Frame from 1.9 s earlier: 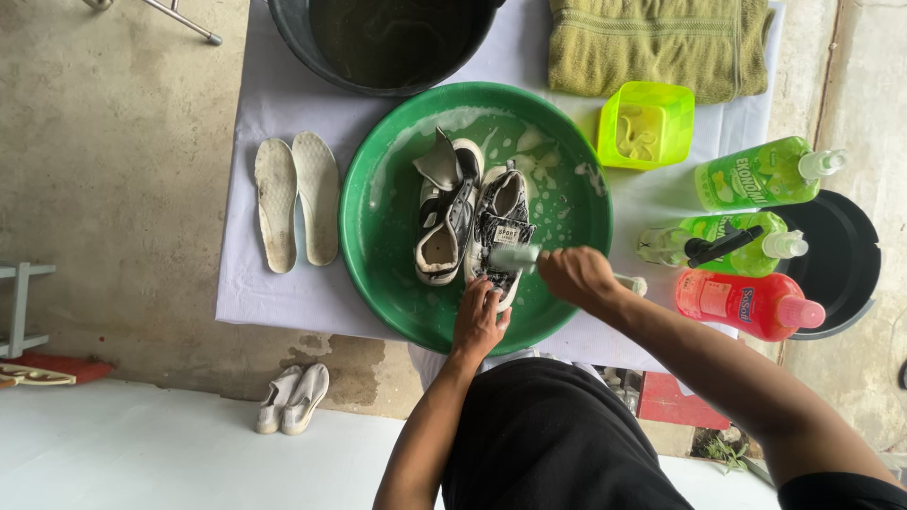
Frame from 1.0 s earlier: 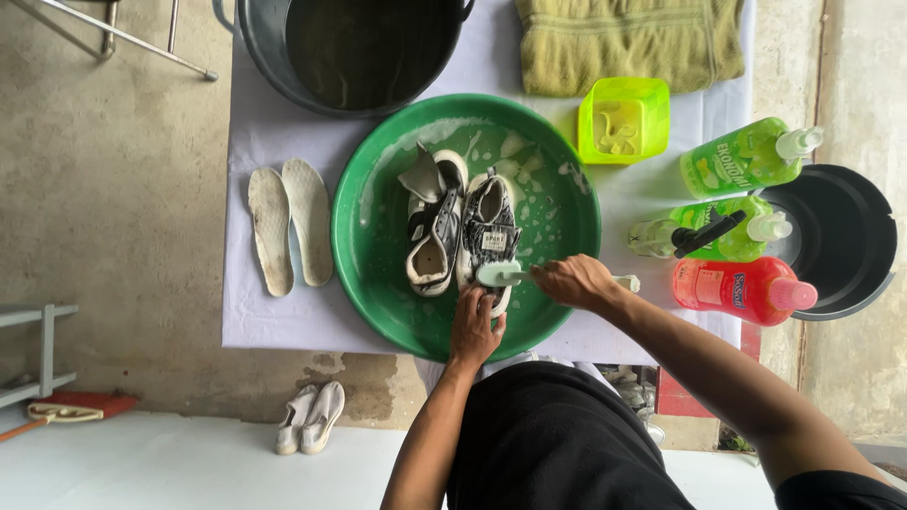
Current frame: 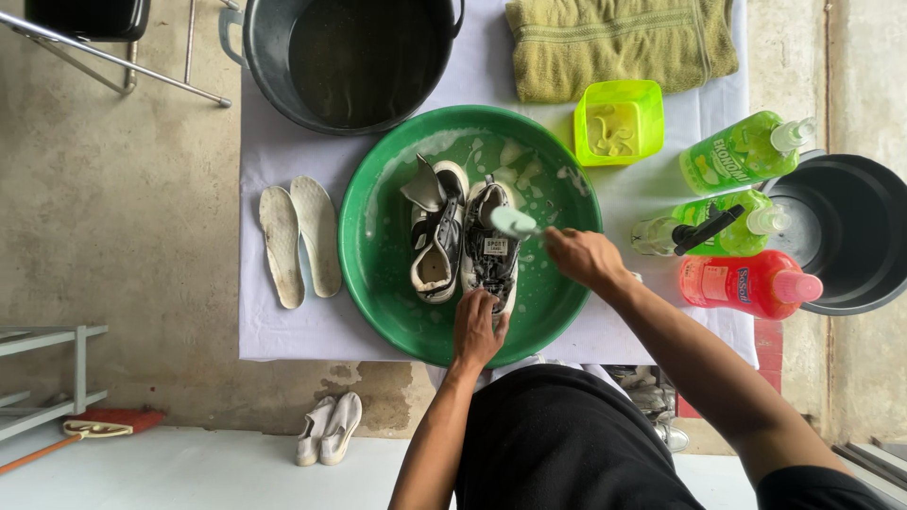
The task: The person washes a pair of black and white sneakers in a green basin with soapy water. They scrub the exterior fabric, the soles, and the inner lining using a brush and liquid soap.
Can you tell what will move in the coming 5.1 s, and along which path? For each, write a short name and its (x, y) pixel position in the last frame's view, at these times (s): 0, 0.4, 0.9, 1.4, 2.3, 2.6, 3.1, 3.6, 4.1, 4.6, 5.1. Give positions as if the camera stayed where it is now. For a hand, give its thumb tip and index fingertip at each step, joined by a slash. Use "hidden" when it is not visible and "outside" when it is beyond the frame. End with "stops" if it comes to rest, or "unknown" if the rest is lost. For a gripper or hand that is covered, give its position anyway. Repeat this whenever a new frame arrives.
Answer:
pale green long-handled scrub brush: (556, 241) (568, 249) (591, 264) (590, 268) (628, 146) (628, 137) (643, 163) (554, 251) (539, 214) (536, 227) (523, 239)
left hand: (504, 314)/(494, 299) (469, 240)/(483, 219) (477, 252)/(484, 226) (464, 228)/(463, 224) (508, 264)/(503, 237) (513, 259)/(501, 242) (510, 323)/(493, 321) (515, 255)/(502, 231) (508, 252)/(501, 242) (495, 252)/(468, 219) (476, 252)/(475, 240)
right hand: (549, 243)/(550, 238) (565, 257)/(569, 249) (590, 274)/(595, 268) (589, 276)/(594, 268) (627, 157)/(625, 143) (630, 144)/(628, 142) (643, 178)/(649, 153) (550, 258)/(555, 242) (537, 222)/(542, 201) (533, 240)/(530, 217) (520, 246)/(523, 232)

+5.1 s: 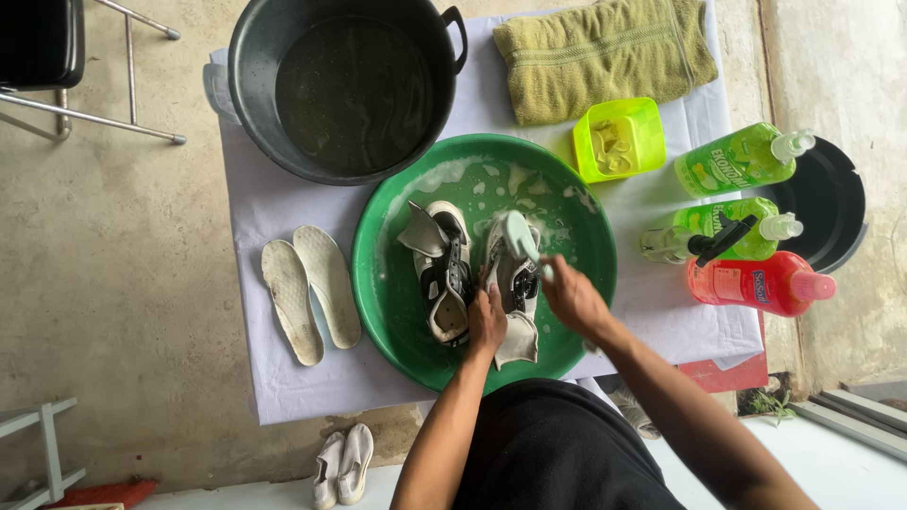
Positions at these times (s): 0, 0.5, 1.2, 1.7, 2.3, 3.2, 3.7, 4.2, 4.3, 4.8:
pale green long-handled scrub brush: (546, 272) (539, 320) (538, 300) (543, 297) (542, 294) (556, 325) (539, 322) (524, 301) (533, 303) (533, 320)
left hand: (494, 286)/(489, 270) (476, 280)/(485, 279) (469, 281)/(472, 276) (468, 282)/(477, 274) (465, 280)/(476, 270) (481, 283)/(474, 278) (480, 256)/(474, 256) stops
right hand: (544, 279)/(544, 264) (538, 326)/(534, 312) (536, 304)/(533, 287) (540, 301)/(536, 285) (538, 299)/(532, 282) (555, 329)/(546, 315) (533, 319)/(526, 307) (520, 293)/(513, 286) (533, 299)/(522, 293) (531, 318)/(521, 310)

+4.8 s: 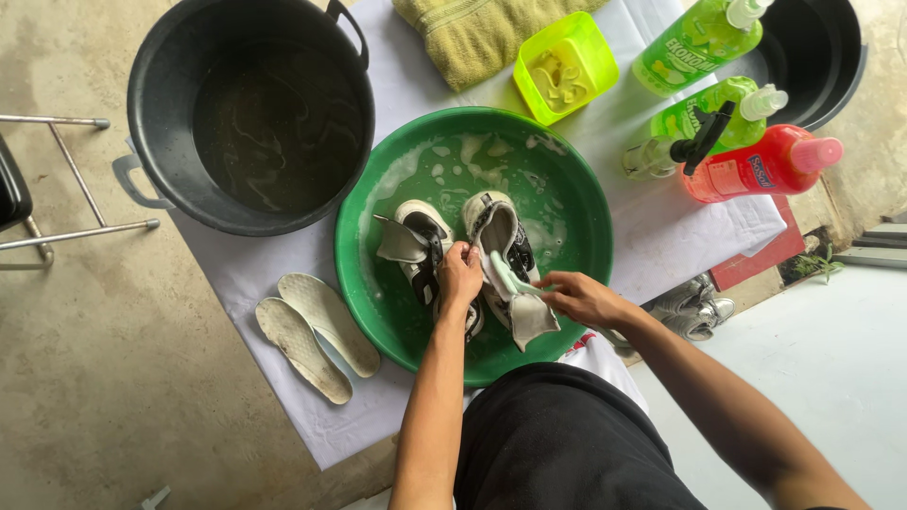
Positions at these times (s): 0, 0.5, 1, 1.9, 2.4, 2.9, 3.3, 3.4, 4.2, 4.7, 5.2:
pale green long-handled scrub brush: (547, 296) (537, 287) (526, 273) (528, 290) (523, 283) (531, 286) (524, 285) (530, 289) (578, 307) (571, 303) (585, 294)
left hand: (475, 249)/(472, 250) (474, 247)/(470, 248) (476, 241)/(470, 242) (474, 248)/(466, 243) (475, 249)/(467, 241) (475, 249)/(465, 240) (473, 251)/(463, 241) (474, 250)/(464, 241) (488, 226)/(488, 226) (480, 225)/(478, 227) (478, 221)/(459, 202)
right hand: (544, 296)/(532, 289) (530, 287)/(522, 278) (517, 270)/(514, 255) (530, 293)/(520, 272) (524, 287)/(514, 261) (529, 293)/(526, 276) (522, 289)/(520, 277) (528, 296)/(528, 284) (570, 312)/(570, 289) (562, 309)/(562, 287) (578, 298)/(575, 275)

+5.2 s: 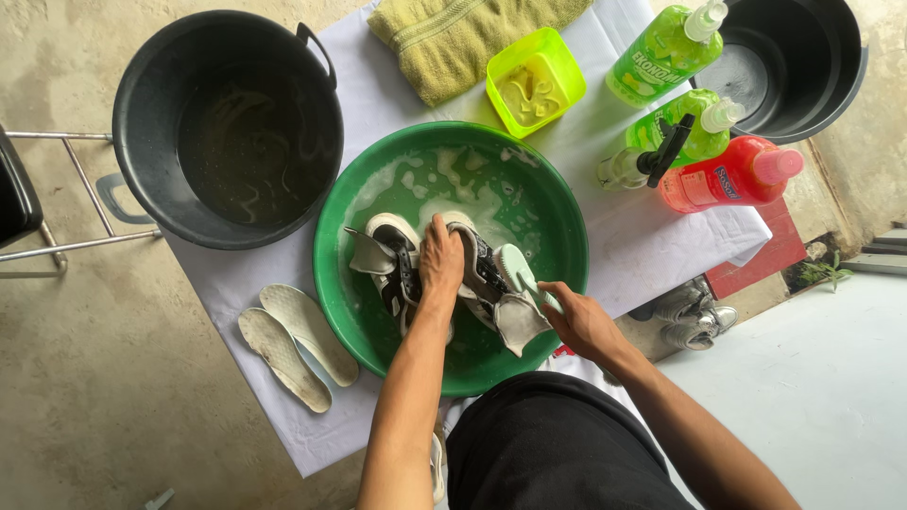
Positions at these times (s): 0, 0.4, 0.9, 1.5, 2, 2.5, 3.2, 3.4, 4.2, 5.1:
pale green long-handled scrub brush: (551, 303) (564, 291) (573, 254) (534, 119) (554, 161) (491, 283) (497, 300) (508, 307) (498, 301) (499, 288)
black and white sneaker: (480, 275) (483, 279) (497, 284) (477, 297) (476, 294) (475, 288) (474, 293) (474, 293) (484, 296) (475, 301)
left hand: (454, 232)/(435, 214) (450, 236)/(431, 220) (464, 269)/(456, 244) (480, 304)/(475, 282) (454, 278)/(431, 268) (442, 270)/(435, 262) (444, 275)/(439, 265) (444, 275)/(443, 266) (444, 276)/(440, 267) (455, 278)/(438, 264)
right hand: (543, 307)/(542, 285) (560, 298)/(554, 275) (571, 254)/(560, 230) (524, 121)/(527, 117) (552, 166)/(545, 146) (486, 282)/(478, 278) (497, 303)/(490, 293) (502, 308)/(495, 297) (494, 304)/(489, 295) (492, 277)/(486, 278)

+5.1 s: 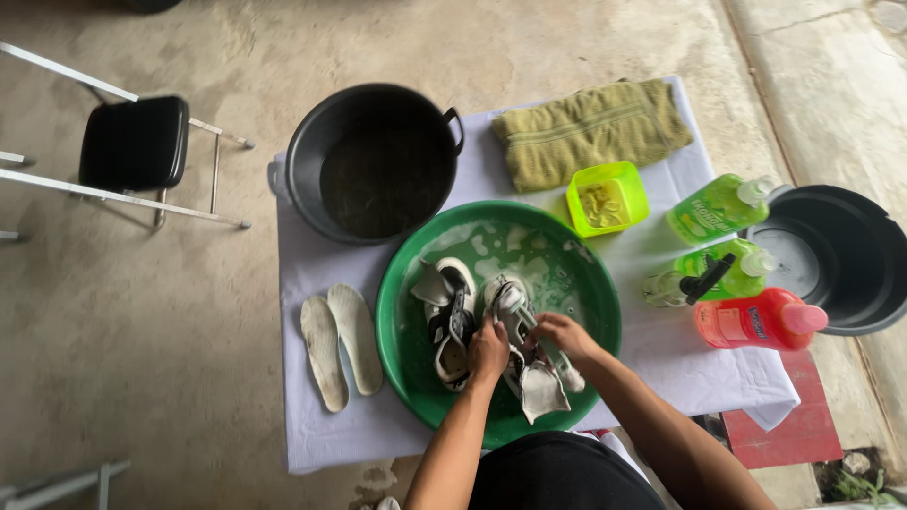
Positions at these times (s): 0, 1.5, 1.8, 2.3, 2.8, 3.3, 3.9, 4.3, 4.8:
pale green long-handled scrub brush: (540, 340) (539, 355) (556, 358) (569, 349) (579, 344) (553, 353) (554, 359) (546, 375) (553, 350)
black and white sneaker: (519, 340) (537, 319) (536, 311) (540, 310) (533, 296) (538, 300) (538, 301) (527, 301) (515, 304)
left hand: (500, 323)/(487, 308) (522, 343)/(518, 332) (538, 349)/(533, 336) (558, 340)/(559, 333) (539, 370)/(537, 371) (496, 339)/(491, 333) (501, 342)/(493, 332) (510, 354)/(503, 355) (510, 357)/(495, 325)
right hand: (537, 327)/(530, 328) (527, 343)/(520, 338) (538, 355)/(528, 342) (562, 360)/(549, 348) (562, 345)/(550, 341) (538, 350)/(547, 357) (544, 346)/(545, 352) (539, 361)/(535, 353) (540, 337)/(537, 334)

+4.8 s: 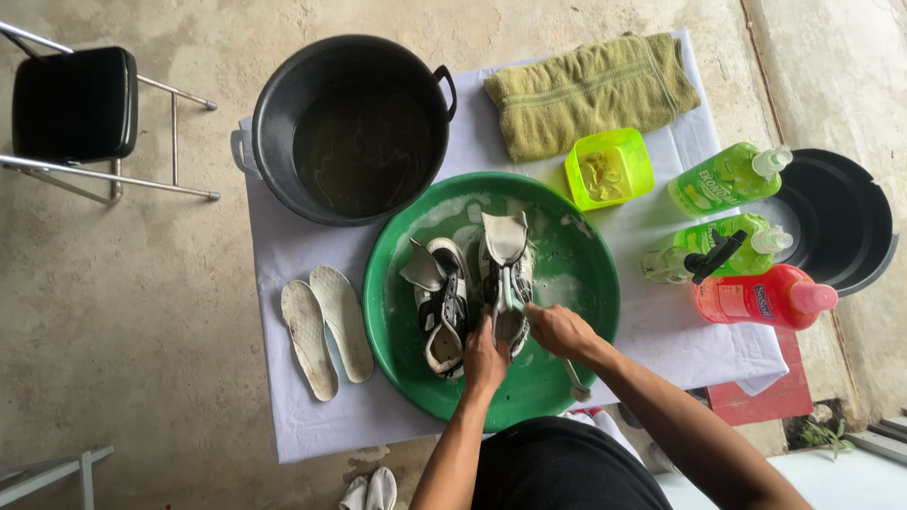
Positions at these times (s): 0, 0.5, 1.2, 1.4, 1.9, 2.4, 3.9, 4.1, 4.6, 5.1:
pale green long-handled scrub brush: (546, 334) (542, 326) (549, 340) (543, 324) (595, 349) (573, 240) (610, 219) (585, 266) (535, 300) (532, 312)
black and white sneaker: (506, 288) (506, 288) (501, 290) (500, 289) (506, 287) (503, 287) (490, 291) (494, 287) (484, 274) (483, 275)
left hand: (501, 342)/(485, 309) (499, 342)/(489, 314) (495, 341)/(477, 305) (493, 341)/(475, 307) (521, 342)/(504, 298) (574, 304)/(564, 305) (470, 304)/(458, 298) (476, 302)/(473, 300) (472, 287)/(454, 280) (468, 279)/(453, 285)
right hand: (532, 321)/(529, 318) (532, 316)/(528, 316) (534, 323)/(530, 326) (533, 317)/(531, 318) (573, 348)/(546, 329) (568, 277)/(566, 248) (616, 250)/(612, 208) (601, 308)/(589, 261) (553, 341)/(537, 294) (551, 356)/(530, 301)

